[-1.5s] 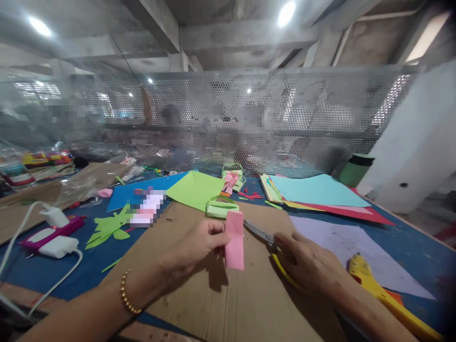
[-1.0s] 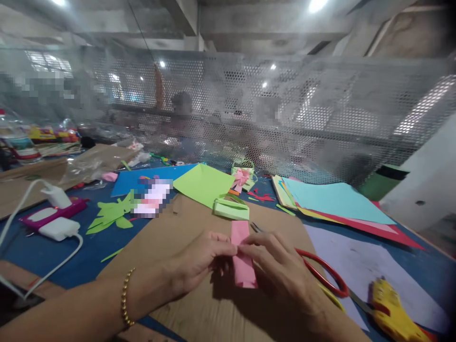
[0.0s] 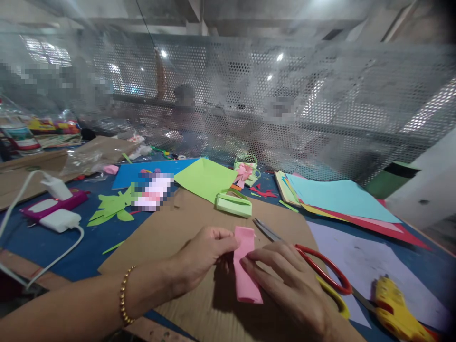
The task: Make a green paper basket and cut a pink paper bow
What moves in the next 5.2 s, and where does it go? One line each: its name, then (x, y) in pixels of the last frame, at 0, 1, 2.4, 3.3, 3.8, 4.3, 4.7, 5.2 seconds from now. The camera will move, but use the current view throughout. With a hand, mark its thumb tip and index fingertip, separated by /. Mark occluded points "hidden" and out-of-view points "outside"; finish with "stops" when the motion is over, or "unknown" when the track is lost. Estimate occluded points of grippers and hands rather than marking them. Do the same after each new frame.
scissors with red and yellow handles: (303, 256) (303, 256) (303, 256) (303, 256) (303, 256) (303, 256) (294, 253) (285, 254)
pink paper for the bow: (246, 265) (244, 260) (253, 275) (250, 293) (255, 283) (248, 269) (237, 242) (225, 216)
left hand: (242, 245)/(231, 257) (243, 244)/(238, 255) (252, 261)/(249, 273) (252, 279)/(240, 288) (260, 269)/(251, 283) (252, 258)/(242, 270) (237, 233)/(229, 243) (228, 211)/(224, 218)
right hand: (257, 277)/(243, 267) (237, 266)/(237, 279) (252, 258)/(252, 275) (255, 255)/(254, 269) (264, 246)/(262, 256) (270, 239)/(269, 260) (307, 286)/(296, 254) unknown

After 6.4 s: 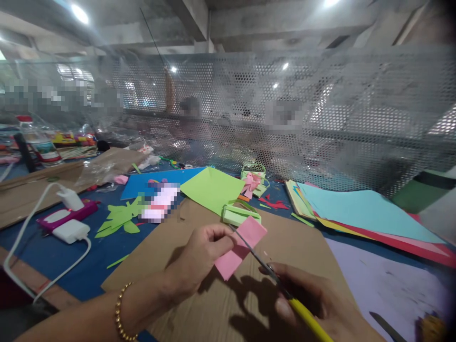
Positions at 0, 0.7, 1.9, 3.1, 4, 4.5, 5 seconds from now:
scissors with red and yellow handles: (281, 287) (280, 285) (294, 262) (312, 266) stops
pink paper for the bow: (240, 248) (239, 245) (245, 256) (243, 281) (244, 282) (243, 279) (245, 291)
left hand: (240, 240)/(239, 247) (239, 237)/(239, 245) (243, 246)/(237, 260) (241, 266)/(242, 287) (243, 267)/(254, 288) (254, 268)/(254, 292) (254, 279)/(255, 297)
right hand: (269, 303)/(265, 300) (270, 299)/(255, 289) (284, 264)/(276, 252) unknown

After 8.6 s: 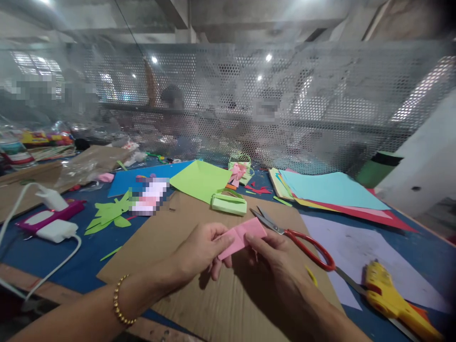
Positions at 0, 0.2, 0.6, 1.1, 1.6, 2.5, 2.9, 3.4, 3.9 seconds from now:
scissors with red and yellow handles: (291, 237) (291, 237) (287, 241) (275, 261) (257, 248) (254, 249) (253, 249) (251, 250) (252, 255)
pink paper for the bow: (242, 237) (234, 232) (229, 227) (214, 199) (226, 215) (227, 216) (227, 218) (229, 223) (228, 232)
left hand: (238, 234)/(231, 252) (232, 230)/(227, 243) (225, 224)/(221, 238) (212, 199)/(208, 215) (222, 212)/(223, 225) (223, 214)/(220, 230) (224, 216)/(222, 231) (227, 221)/(225, 236) (225, 235)/(223, 247)
right hand: (244, 233)/(247, 254) (263, 233)/(264, 242) (290, 249)/(285, 240) (269, 281)/(257, 259) (246, 252)/(247, 252) (241, 255)/(249, 269) (242, 254)/(244, 272) (237, 256)/(245, 274) (237, 250)/(255, 284)

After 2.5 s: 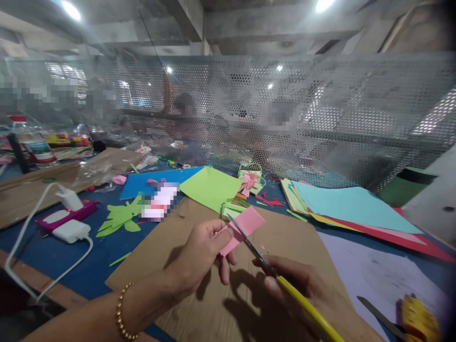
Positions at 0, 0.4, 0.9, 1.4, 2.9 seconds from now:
scissors with red and yellow handles: (272, 273) (271, 273) (270, 274) (270, 279) (297, 264)
pink paper for the bow: (241, 231) (240, 233) (242, 239) (240, 248) (252, 247)
left hand: (237, 228)/(233, 245) (237, 230)/(235, 247) (241, 236)/(237, 253) (237, 251)/(234, 263) (248, 249)/(241, 246)
right hand: (257, 278)/(265, 293) (258, 277)/(258, 296) (254, 279)/(260, 300) (251, 270)/(270, 311) (282, 248)/(282, 252)

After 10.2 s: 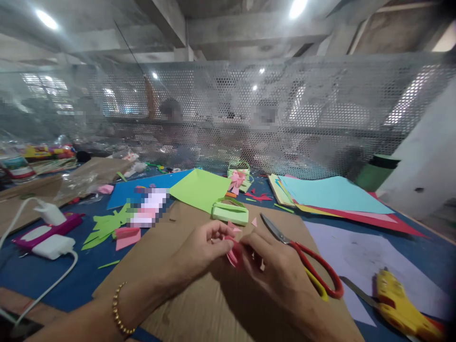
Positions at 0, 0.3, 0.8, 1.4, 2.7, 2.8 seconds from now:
pink paper for the bow: (234, 251) (237, 255) (237, 243) (246, 233) (208, 209) (204, 207)
left hand: (240, 242)/(238, 239) (238, 242)/(237, 250) (237, 235)/(232, 247) (220, 236)/(209, 253) (211, 203)/(209, 200) (209, 203)/(205, 203)
right hand: (243, 248)/(238, 254) (241, 237)/(249, 255) (239, 241)/(245, 247) (252, 226)/(261, 247) (223, 262)/(219, 261) (228, 258)/(228, 265)

